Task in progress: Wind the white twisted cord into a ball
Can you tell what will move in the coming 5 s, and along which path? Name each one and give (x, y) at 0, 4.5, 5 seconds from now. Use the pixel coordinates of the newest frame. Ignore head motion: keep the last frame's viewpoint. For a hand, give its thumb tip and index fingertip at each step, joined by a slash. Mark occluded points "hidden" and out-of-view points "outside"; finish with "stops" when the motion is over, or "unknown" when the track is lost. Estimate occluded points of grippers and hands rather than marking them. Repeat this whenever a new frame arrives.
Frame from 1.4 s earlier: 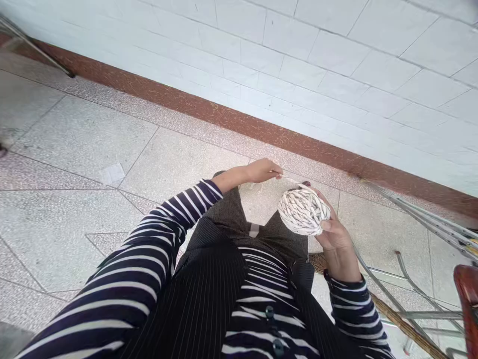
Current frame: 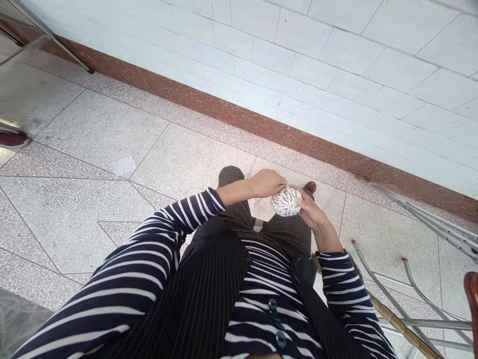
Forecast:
loose end of white cord: (288, 185) (312, 176) (305, 184)
left hand: (285, 186)/(279, 191) (266, 171)/(270, 170) (263, 173)/(263, 176)

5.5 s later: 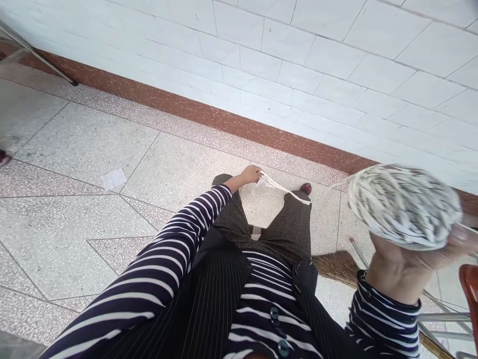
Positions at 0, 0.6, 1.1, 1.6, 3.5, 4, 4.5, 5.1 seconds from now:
ball of white twisted cord: (403, 206) (281, 208) (278, 202) (275, 215) hidden hidden (452, 191) (325, 177)
loose end of white cord: (278, 186) (274, 177) (275, 177) (270, 174) (272, 167) (273, 173) (276, 180) (296, 168)
left hand: (260, 175)/(262, 179) (272, 176)/(272, 182) (273, 176)/(274, 183) (269, 157)/(265, 164) (261, 156)/(262, 160) (248, 166)/(250, 162) (238, 151)/(240, 148) (303, 169)/(302, 176)
right hand: (434, 213)/(388, 170) (279, 218)/(272, 185) (276, 212)/(271, 186) (273, 223)/(271, 206) unknown

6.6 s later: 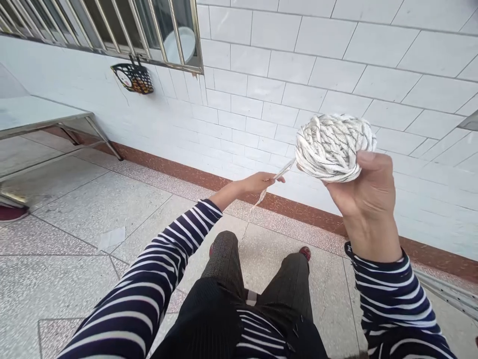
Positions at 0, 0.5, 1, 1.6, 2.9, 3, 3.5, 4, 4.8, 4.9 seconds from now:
ball of white twisted cord: (334, 148) (312, 189) (296, 200) (301, 225) (274, 267) (275, 271) (274, 268) (289, 243) (301, 216) (303, 212)
loose end of white cord: (273, 179) (267, 211) (269, 225) (272, 243) (263, 245) (260, 252) (254, 262) (270, 253) (282, 227) (279, 236)
left hand: (276, 181)/(283, 183) (264, 218)/(266, 210) (286, 215)/(287, 222) (266, 252)/(269, 259) (259, 243)/(262, 249) (257, 248)/(259, 254) (263, 254)/(266, 257) (268, 260)/(269, 265) (275, 238)/(276, 244) (277, 239)/(276, 247)
right hand: (352, 154)/(354, 112) (321, 191)/(320, 175) (300, 202)/(302, 192) (305, 226)/(310, 212) (278, 274)/(269, 253) (280, 277)/(269, 256) (284, 272)/(273, 246) (290, 250)/(292, 226) unknown

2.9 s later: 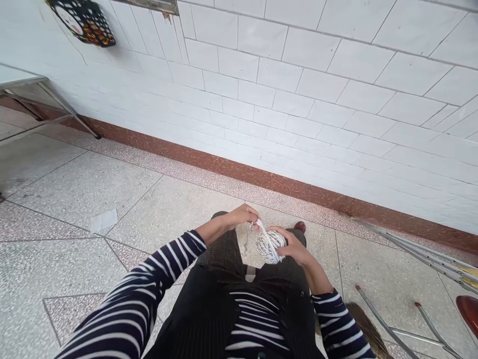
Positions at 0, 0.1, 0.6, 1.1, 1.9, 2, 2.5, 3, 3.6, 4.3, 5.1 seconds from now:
ball of white twisted cord: (271, 246) (272, 251) (274, 251) (293, 226) (304, 194) (305, 189) (287, 233) (294, 216) (315, 181) (285, 233) (294, 227)
loose end of white cord: (260, 225) (257, 231) (251, 241) (267, 232) (280, 207) (278, 216) (273, 215) (270, 222) (275, 220) (264, 211) (262, 217)
left hand: (256, 223)/(259, 229) (253, 228)/(256, 233) (260, 233)/(263, 236) (265, 239)/(266, 244) (273, 218)/(274, 224) (276, 220)/(274, 228) (278, 214)/(274, 219) (274, 226)/(271, 236) (274, 231)/(271, 243) (267, 210)/(266, 212) (266, 219)/(264, 226)
right hand: (276, 253)/(266, 233) (278, 256)/(267, 235) (283, 252)/(270, 226) (290, 231)/(291, 206) unknown

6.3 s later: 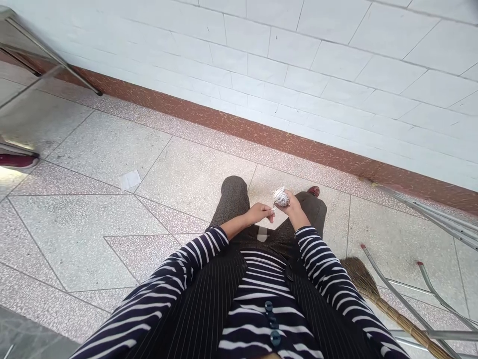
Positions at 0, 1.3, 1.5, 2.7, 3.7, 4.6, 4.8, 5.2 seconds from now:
ball of white twisted cord: (281, 197) (277, 171) stops
loose end of white cord: (273, 207) (275, 196) (274, 203) (283, 200) (286, 195) (285, 194) (287, 192) (278, 204)
left hand: (276, 212)/(274, 218) (275, 199)/(275, 205) (273, 208)/(273, 215) (277, 189)/(278, 195) (286, 205)/(283, 212) (283, 198)/(287, 189) (283, 203)/(282, 209) (276, 202)/(273, 209)
right hand: (286, 188)/(283, 189) (276, 192)/(274, 193) (273, 193)/(270, 195) (280, 199)/(276, 198) (287, 189)/(284, 186) (282, 200)/(276, 192) (286, 197)/(281, 187) (277, 210)/(274, 208)

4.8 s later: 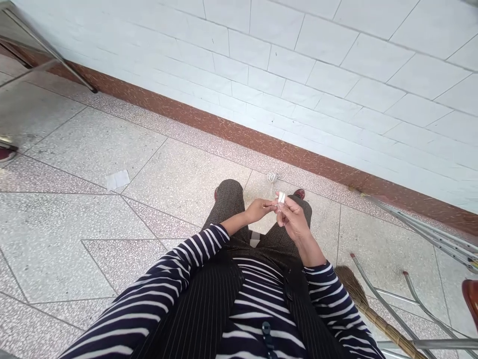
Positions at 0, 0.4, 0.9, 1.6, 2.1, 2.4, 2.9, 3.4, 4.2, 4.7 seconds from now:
loose end of white cord: (282, 197) (272, 209) (274, 210) (279, 204) (268, 223) (275, 214) (278, 202) (276, 211) (283, 205) (281, 206)
left hand: (277, 208)/(276, 214) (271, 207)/(267, 213) (272, 197)/(272, 199) (272, 218)/(270, 227) (269, 209)/(272, 210) (274, 217)/(277, 216) (267, 215)/(269, 221) (268, 205)/(266, 212) (274, 212)/(272, 220) (272, 205)/(269, 211)
right hand: (280, 202)/(276, 192) (271, 215)/(268, 213) (274, 213)/(268, 214) (272, 214)/(276, 196) (271, 235)/(261, 228) (280, 226)/(268, 209) (270, 227)/(276, 195) (271, 223)/(271, 214) (280, 226)/(274, 201) (275, 226)/(274, 207)

